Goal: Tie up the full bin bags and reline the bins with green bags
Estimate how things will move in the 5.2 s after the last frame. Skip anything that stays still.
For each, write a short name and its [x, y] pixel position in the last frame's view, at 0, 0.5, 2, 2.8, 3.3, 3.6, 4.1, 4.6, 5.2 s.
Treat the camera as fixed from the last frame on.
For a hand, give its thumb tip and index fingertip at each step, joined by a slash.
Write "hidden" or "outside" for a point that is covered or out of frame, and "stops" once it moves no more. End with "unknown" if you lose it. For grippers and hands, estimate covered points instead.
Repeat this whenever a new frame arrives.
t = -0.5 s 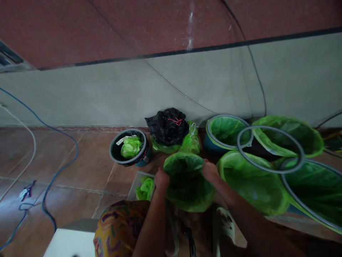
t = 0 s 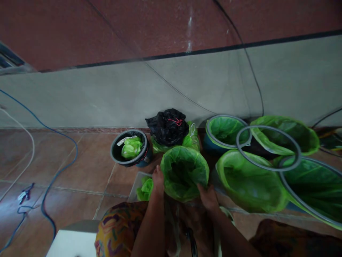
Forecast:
grey plastic bin ring: [268, 148] [268, 148] [268, 148] [268, 148] [269, 143] [205, 148] [181, 167] [185, 171] [185, 174]
left hand: [158, 166]/[164, 169] [158, 155]/[160, 158] [164, 186]/[167, 184] [162, 178]/[155, 175] [160, 177]/[151, 170] [155, 159]/[156, 159] [158, 162]/[159, 167] [163, 166]/[162, 169] [163, 172]/[160, 174]
right hand: [200, 184]/[203, 178] [178, 148]/[178, 144] [204, 177]/[204, 177] [242, 162]/[237, 163] [268, 152]/[257, 149] [230, 162]/[229, 166] [202, 171]/[203, 174] [204, 172]/[208, 177] unknown

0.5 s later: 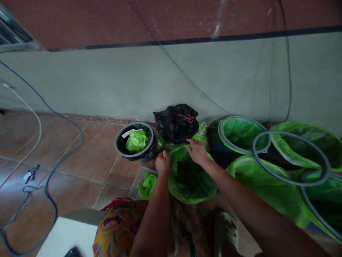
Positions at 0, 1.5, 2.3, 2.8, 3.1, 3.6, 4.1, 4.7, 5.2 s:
grey plastic bin ring: [291, 158] [291, 158] [291, 158] [294, 152] [219, 150] [189, 167] [193, 172] [191, 174] [191, 174]
left hand: [165, 152]/[166, 155] [168, 184]/[171, 183] [167, 176]/[159, 171] [165, 175]/[156, 167] [163, 156]/[164, 155] [164, 159]/[165, 164] [169, 163]/[168, 166] [168, 170]/[165, 172] unknown
right hand: [187, 146]/[187, 142] [211, 180]/[211, 180] [258, 170]/[251, 170] [293, 162]/[279, 157] [248, 169]/[247, 173] [213, 174]/[214, 178] [214, 176]/[218, 182] unknown

